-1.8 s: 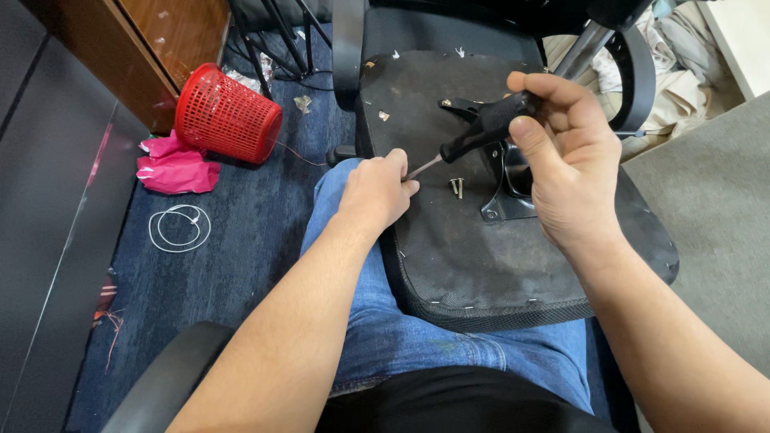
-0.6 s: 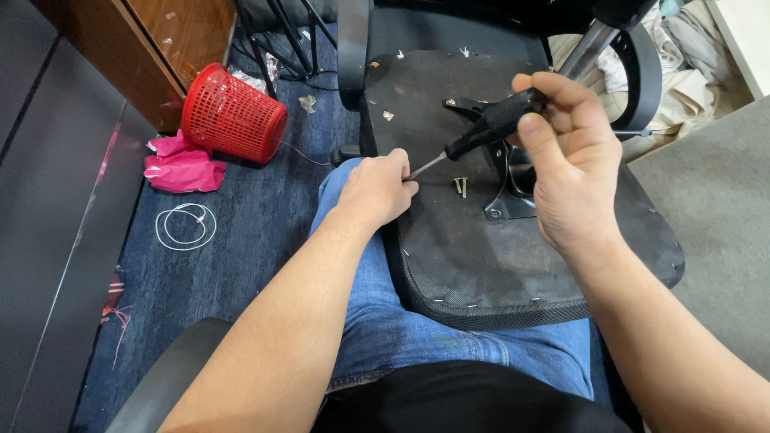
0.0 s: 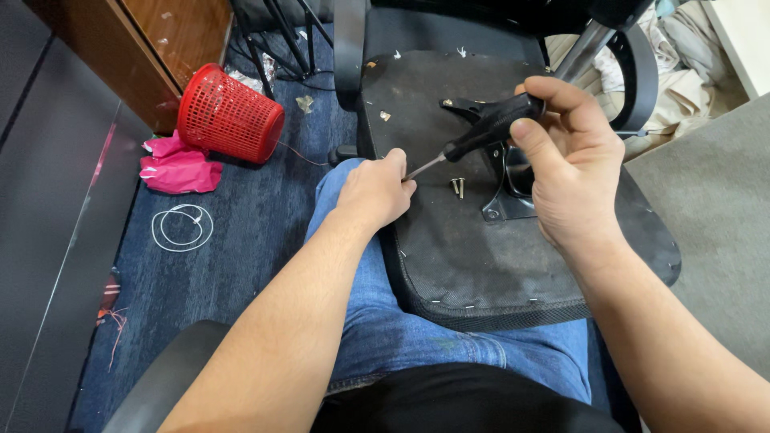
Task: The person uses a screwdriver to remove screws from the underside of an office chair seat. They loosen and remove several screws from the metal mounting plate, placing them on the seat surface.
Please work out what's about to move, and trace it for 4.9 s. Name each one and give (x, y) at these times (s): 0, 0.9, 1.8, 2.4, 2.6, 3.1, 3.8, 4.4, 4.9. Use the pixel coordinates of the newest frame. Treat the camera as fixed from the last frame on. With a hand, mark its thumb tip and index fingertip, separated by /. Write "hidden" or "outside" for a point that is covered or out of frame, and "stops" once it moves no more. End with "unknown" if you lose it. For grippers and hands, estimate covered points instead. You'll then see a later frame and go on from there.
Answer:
black-handled screwdriver: (478, 135) (473, 128) (469, 132) (472, 130) (472, 131) (478, 138) (628, 132) (609, 146) (639, 171)
silver screw: hidden (403, 172) (404, 171) (404, 173) (404, 172) (405, 172) hidden hidden (477, 185)
left hand: (410, 187)/(397, 179) (403, 180)/(402, 173) (404, 175)/(396, 167) (408, 181)/(399, 171) (414, 182)/(395, 176) (414, 175)/(397, 170) (452, 160)/(446, 151) (477, 177)/(468, 174) (430, 164)/(415, 146)
right hand: (516, 126)/(530, 89) (501, 119)/(525, 77) (495, 122)/(516, 78) (504, 124)/(519, 73) (494, 126)/(517, 77) (502, 130)/(518, 87) (709, 128)/(734, 110) (689, 141)/(706, 126) (733, 166)/(700, 167)

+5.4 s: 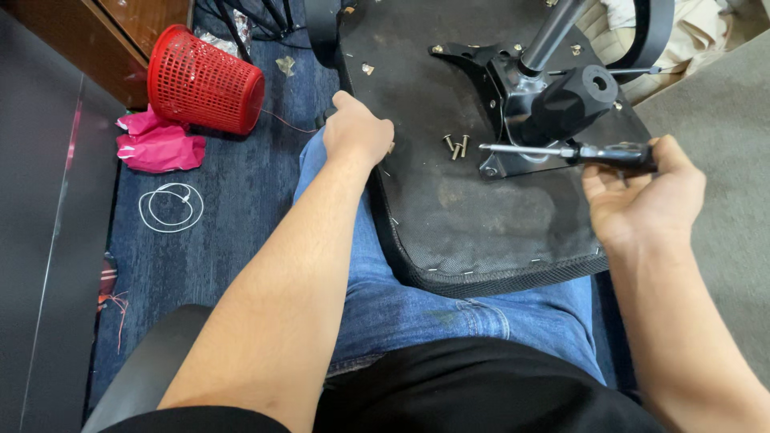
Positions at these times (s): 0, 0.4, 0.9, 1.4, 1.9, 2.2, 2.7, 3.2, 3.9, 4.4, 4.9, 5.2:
black-handled screwdriver: (587, 154) (578, 177) (595, 211) (629, 269) (635, 293) (658, 286) (690, 292) (646, 332) (619, 261) (625, 289) (632, 260) (707, 160)
black office chair seat: (510, 147) (513, 142) (513, 141) (515, 148) (510, 137) (515, 135) (504, 127) (452, 124) (448, 123) (445, 135) (436, 139) (436, 139)
left hand: (382, 126)/(346, 108) (389, 132)/(366, 131) (384, 132)/(364, 136) (390, 125)/(369, 132) (363, 108)/(356, 104) (376, 111)/(360, 107) (368, 113)/(356, 101) (303, 67)/(284, 51) (313, 99)/(259, 108) (309, 98)/(249, 103) (418, 73)/(426, 49) (599, 170)/(618, 152)
right hand: (660, 138)/(637, 142) (642, 169)/(624, 172) (654, 189)/(641, 189) (686, 228)/(667, 227) (657, 230)/(656, 245) (683, 215)/(678, 228) (676, 213)/(675, 220) (592, 255)/(605, 258) (581, 184)/(585, 206) (578, 212)/(576, 235) (622, 204)/(616, 188) outside

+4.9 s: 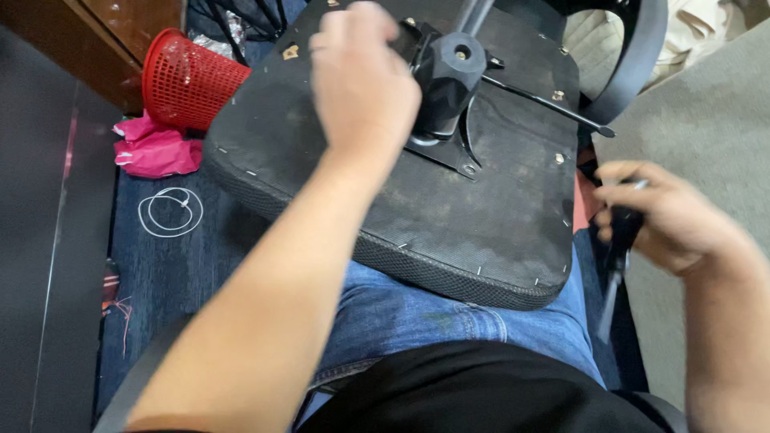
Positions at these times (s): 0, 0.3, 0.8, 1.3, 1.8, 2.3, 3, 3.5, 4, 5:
black-handled screwdriver: (621, 250) (694, 143) (683, 135) (679, 126) (669, 127) (670, 108) (669, 104) (659, 103) (660, 109) (673, 114)
left hand: (381, 56)/(385, 33) (565, 148)/(582, 129) (553, 186)/(564, 170) (547, 185)/(568, 153) (544, 187)/(569, 151) (544, 189)/(569, 151) (543, 191)/(565, 150) stops
right hand: (607, 191)/(603, 177) (768, 102)/outside (733, 91)/outside (711, 91)/(756, 83) (699, 94)/(738, 85) (693, 67)/(738, 37) (700, 84)/(754, 45) (698, 71)/(729, 38) (702, 68)/(730, 48) (726, 82)/(757, 68)

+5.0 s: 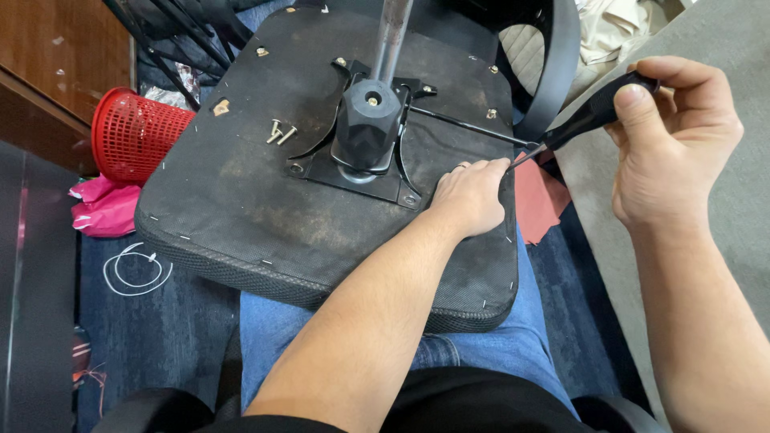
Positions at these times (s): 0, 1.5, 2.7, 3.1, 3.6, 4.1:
black-handled screwdriver: (580, 121) (571, 113) (566, 117) (562, 122) (559, 121) (564, 113)
left hand: (487, 198)/(502, 160) (488, 203)/(501, 167) (488, 203)/(501, 168) (488, 203)/(499, 174) (491, 201)/(502, 173) (557, 141)/(556, 109)
right hand: (619, 88)/(643, 74) (608, 71)/(609, 53) (611, 75)/(610, 55) (592, 83)/(600, 72) (584, 80)/(596, 66) (606, 76)/(605, 57)

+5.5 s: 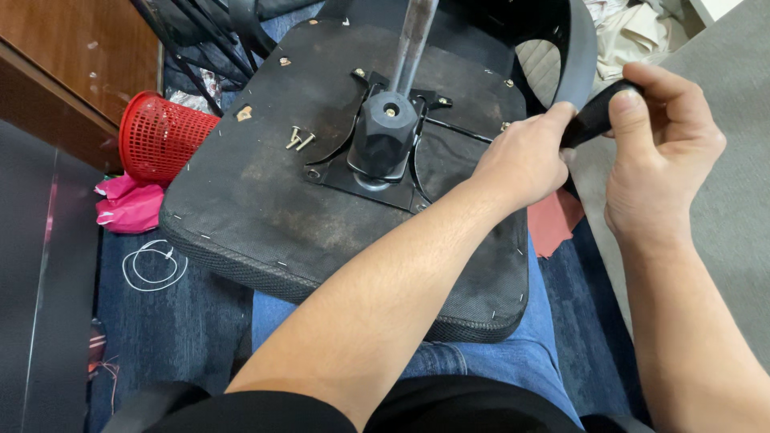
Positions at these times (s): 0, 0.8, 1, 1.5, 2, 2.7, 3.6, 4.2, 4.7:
left hand: (570, 153)/(570, 121) (571, 158)/(569, 121) (575, 167)/(564, 132) (576, 160)/(564, 126) (574, 158)/(564, 128) (576, 176)/(554, 144) (568, 159)/(572, 130) (569, 158)/(571, 132) (576, 166)/(579, 135)
right hand: (620, 92)/(627, 70) (617, 105)/(622, 81) (601, 100)/(615, 87) (606, 104)/(620, 82) (610, 109)/(622, 80) (601, 104)/(620, 87) (610, 109)/(619, 84) (620, 117)/(625, 87) (612, 123)/(615, 103)

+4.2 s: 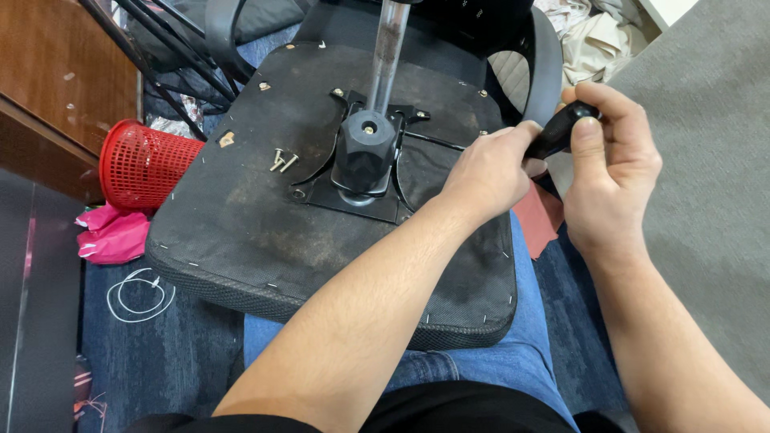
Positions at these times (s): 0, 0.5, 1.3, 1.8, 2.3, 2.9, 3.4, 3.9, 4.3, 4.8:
left hand: (541, 164)/(541, 139) (548, 171)/(548, 141) (545, 175)/(531, 143) (543, 177)/(523, 149) (544, 173)/(529, 141) (543, 182)/(530, 145) (539, 176)/(529, 146) (536, 178)/(528, 147) (541, 171)/(540, 139) (544, 173)/(546, 143)
right hand: (581, 125)/(583, 97) (574, 131)/(576, 112) (560, 124)/(575, 97) (555, 132)/(568, 104) (565, 127)/(577, 95) (559, 132)/(574, 103) (558, 138)/(575, 103) (567, 131)/(577, 103) (579, 128)/(584, 98) (575, 131)/(579, 108)

